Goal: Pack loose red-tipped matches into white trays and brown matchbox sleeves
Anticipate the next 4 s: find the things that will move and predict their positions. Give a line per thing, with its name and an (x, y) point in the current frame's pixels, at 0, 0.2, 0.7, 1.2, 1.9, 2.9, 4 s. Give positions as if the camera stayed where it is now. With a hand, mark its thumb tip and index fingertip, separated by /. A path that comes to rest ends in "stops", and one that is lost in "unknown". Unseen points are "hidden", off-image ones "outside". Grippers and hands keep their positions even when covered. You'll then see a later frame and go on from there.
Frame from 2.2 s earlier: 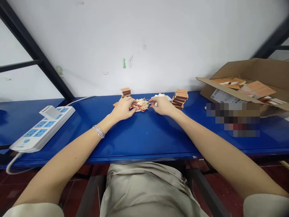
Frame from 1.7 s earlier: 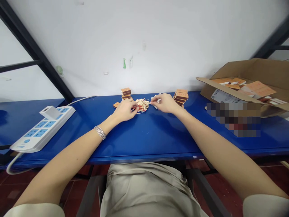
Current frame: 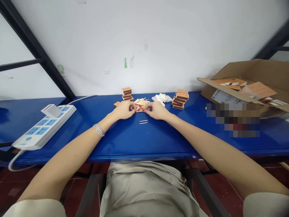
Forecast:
red-tipped match: hidden hidden (150, 111) (149, 110) (143, 119) stops
red-tipped match: hidden hidden hidden hidden hidden (144, 111) (143, 119)
right hand: (146, 111)/(145, 112) (146, 112)/(146, 113) (154, 111)/(151, 111) (157, 112)/(153, 113) (153, 110)/(149, 109) (149, 113)/(147, 114) (147, 114)/(146, 115)

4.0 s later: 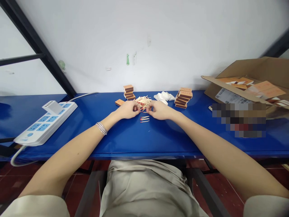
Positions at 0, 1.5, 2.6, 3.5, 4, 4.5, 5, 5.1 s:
right hand: (149, 113)/(148, 114) (147, 109)/(144, 109) (148, 110)/(148, 111) (150, 106)/(149, 106) (151, 105)/(150, 106) (149, 110)/(148, 109) stops

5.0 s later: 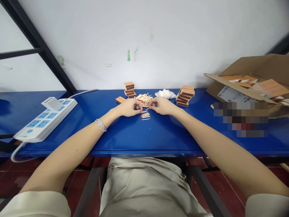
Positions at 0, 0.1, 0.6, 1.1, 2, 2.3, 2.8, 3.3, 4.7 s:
right hand: (151, 107)/(149, 108) (151, 108)/(150, 108) (146, 117)/(148, 116) (146, 117)/(146, 114) (147, 118)/(147, 118) (148, 117)/(148, 117) (148, 117)/(148, 115) (149, 116)/(149, 116) (150, 119)/(149, 117)

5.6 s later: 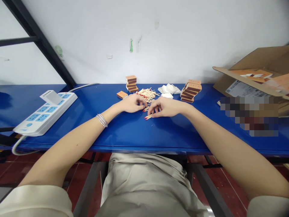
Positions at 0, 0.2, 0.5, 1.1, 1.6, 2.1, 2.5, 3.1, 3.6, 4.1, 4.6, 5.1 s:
left hand: (144, 108)/(147, 107) (143, 108)/(147, 107) (143, 108)/(147, 107) (144, 108)/(147, 108) (146, 109)/(146, 108) (146, 108)/(146, 108) (146, 108)/(146, 108) (143, 106)/(145, 106) (142, 107)/(145, 106) (138, 103)/(141, 102) stops
right hand: (152, 118)/(148, 116) (151, 118)/(148, 116) (151, 118)/(148, 116) (151, 111)/(150, 110) (150, 110)/(150, 108) (149, 111)/(150, 108) (148, 108)/(150, 107) (149, 106)/(149, 107) (154, 103)/(153, 103) (153, 101)/(152, 102) (153, 104)/(151, 104) (150, 101)/(148, 101)

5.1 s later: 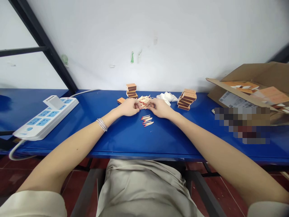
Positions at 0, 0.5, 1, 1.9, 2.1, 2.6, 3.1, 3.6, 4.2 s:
red-tipped match: (149, 107) (143, 114) (143, 114) (143, 114) (143, 114) (143, 114) (143, 114) hidden hidden

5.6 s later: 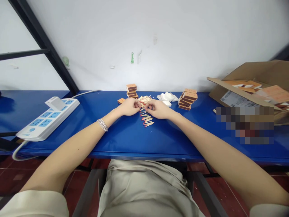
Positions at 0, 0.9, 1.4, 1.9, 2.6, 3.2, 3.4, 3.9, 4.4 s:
red-tipped match: hidden hidden hidden hidden hidden (153, 107) (153, 108) (145, 111) (145, 114)
right hand: (147, 110)/(146, 111) (149, 112)/(145, 113) (151, 110)/(146, 109) (154, 108)/(150, 107) (150, 112)/(148, 113) (155, 107)/(154, 108) (159, 108)/(156, 109) (151, 111)/(149, 112) (151, 110)/(149, 111)

